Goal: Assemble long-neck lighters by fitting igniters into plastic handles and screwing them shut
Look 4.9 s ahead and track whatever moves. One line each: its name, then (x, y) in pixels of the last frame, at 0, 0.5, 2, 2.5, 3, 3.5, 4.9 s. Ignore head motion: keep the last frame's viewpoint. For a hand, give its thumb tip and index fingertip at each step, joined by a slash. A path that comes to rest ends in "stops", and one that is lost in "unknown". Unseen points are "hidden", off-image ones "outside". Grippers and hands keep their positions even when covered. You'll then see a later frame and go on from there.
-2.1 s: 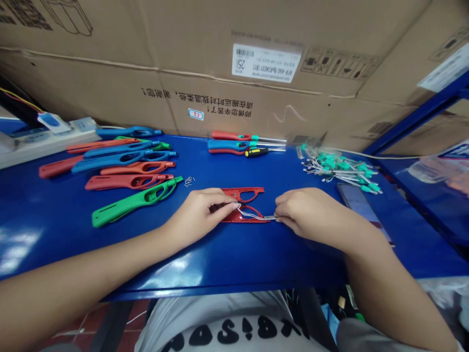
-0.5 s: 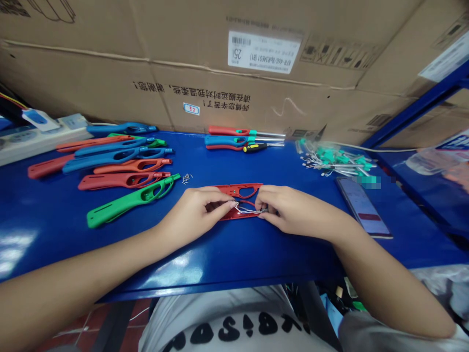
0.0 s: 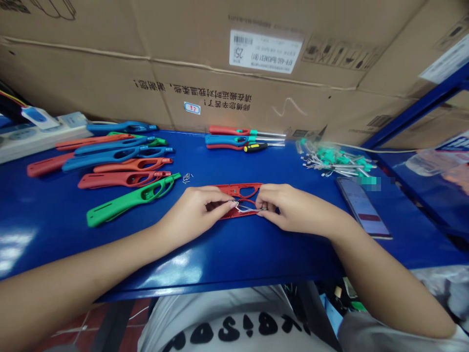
metal lighter neck with green tip and wires: (264, 210) (265, 209) (265, 210) (285, 205) (305, 200) hidden hidden
left hand: (235, 204)/(239, 206) (234, 203)/(237, 205) (216, 224)/(224, 217) (229, 219)/(235, 212) (233, 219)/(231, 211) (224, 217)/(241, 208) (219, 220)/(238, 212)
right hand: (262, 210)/(262, 213) (265, 216)/(261, 217) (261, 219)/(266, 216) (247, 208)/(247, 207) (248, 205)/(248, 208) (251, 210)/(254, 210) (255, 209)/(252, 214)

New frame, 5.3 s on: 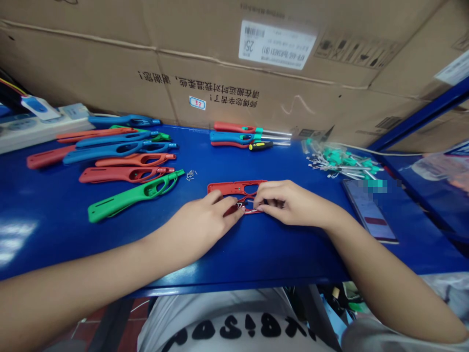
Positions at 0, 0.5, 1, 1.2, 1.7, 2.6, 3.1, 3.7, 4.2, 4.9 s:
metal lighter neck with green tip and wires: hidden hidden hidden hidden hidden (274, 207) (292, 204) stops
right hand: (262, 208)/(257, 214) (266, 213)/(259, 218) (263, 207)/(257, 212) (261, 209)/(257, 213) (257, 209)/(257, 213) (267, 194)/(250, 192) (317, 172)/(319, 160) (317, 166)/(315, 156) (311, 169)/(314, 157) (315, 165)/(312, 157)

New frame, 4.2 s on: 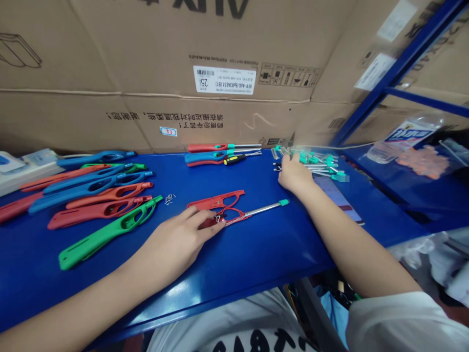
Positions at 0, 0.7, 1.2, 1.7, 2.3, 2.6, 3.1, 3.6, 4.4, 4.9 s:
green plastic trigger: hidden hidden hidden hidden hidden (295, 155) (270, 191) (266, 195) (241, 208) (224, 218)
right hand: (282, 173)/(283, 162) (284, 169)/(281, 162) (280, 161)/(275, 155) (294, 163)/(296, 159) (296, 165)/(286, 161) (295, 156)/(285, 149) (276, 186)/(263, 191) (271, 195)/(264, 193) (250, 207)/(249, 210) (234, 218)/(234, 221)

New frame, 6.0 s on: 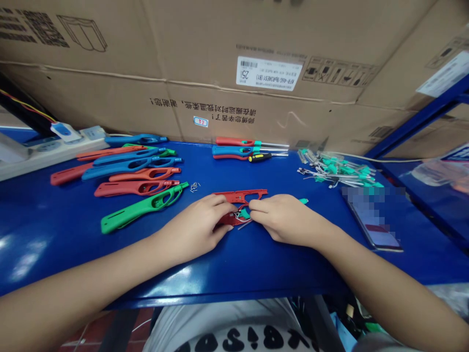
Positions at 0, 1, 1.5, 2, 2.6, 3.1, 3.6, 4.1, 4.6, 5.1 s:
red handle shell half with wiring: (232, 220) (239, 215) (239, 214) (240, 214) (240, 214) (232, 216) (233, 216) (235, 213) (239, 210) (239, 210)
small clear gas tank with valve: hidden hidden hidden hidden (298, 164) (259, 177) (234, 200) (234, 199) (230, 200) (230, 202)
left hand: (231, 223)/(239, 217) (220, 224)/(232, 214) (222, 222)/(236, 214) (224, 221)/(236, 213) (230, 218)/(238, 213) (235, 214)/(240, 179) (234, 201)/(241, 206) (235, 198)/(237, 204) (235, 203)/(238, 199) (236, 205)/(241, 201)
right hand: (264, 219)/(256, 223) (322, 163)/(312, 160) (327, 169)/(329, 162) (296, 165)/(296, 160) (297, 167)/(299, 164) (265, 181)/(266, 180) (254, 218)/(257, 211) (251, 217)/(250, 217) (251, 201)/(249, 200) (251, 202)/(249, 205)

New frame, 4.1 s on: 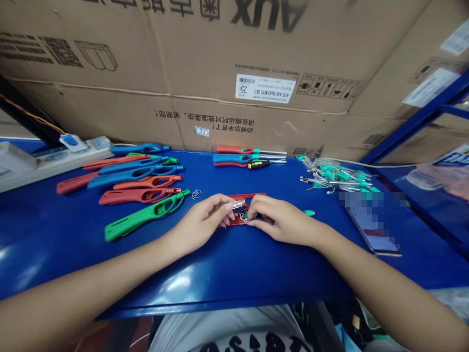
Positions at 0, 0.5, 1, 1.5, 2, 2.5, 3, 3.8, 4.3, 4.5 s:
left hand: (236, 205)/(238, 210) (236, 209)/(239, 205) (237, 211)/(241, 207) (238, 212)/(241, 208) (238, 213)/(244, 210) stops
right hand: (251, 223)/(251, 223) (251, 207)/(249, 206) (251, 208)/(250, 212) (251, 208)/(250, 211) (251, 208)/(249, 211) (249, 210)/(248, 213) (249, 211)/(249, 215) (247, 210)/(250, 215) (248, 205)/(247, 211) (249, 207)/(247, 207)

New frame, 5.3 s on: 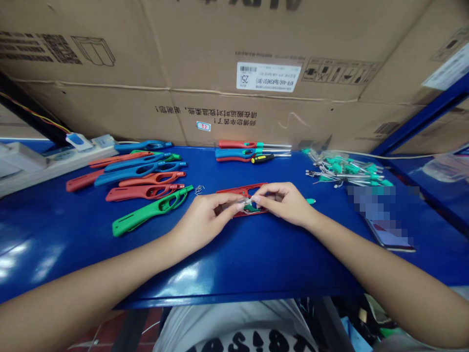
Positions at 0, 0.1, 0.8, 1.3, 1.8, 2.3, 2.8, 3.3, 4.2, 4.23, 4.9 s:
small clear gas tank with valve: (238, 202) (235, 203) (237, 212) stops
left hand: (244, 206)/(248, 202) (240, 207)/(244, 203) (233, 215)/(238, 211) (232, 216)/(239, 215) stops
right hand: (251, 199)/(253, 203) (252, 196)/(255, 199) (255, 192)/(255, 196) (253, 206)/(247, 207) (253, 214)/(241, 214) (255, 218)/(240, 216) (254, 214)/(246, 213) (256, 215)/(254, 213) (261, 211)/(261, 213) stops

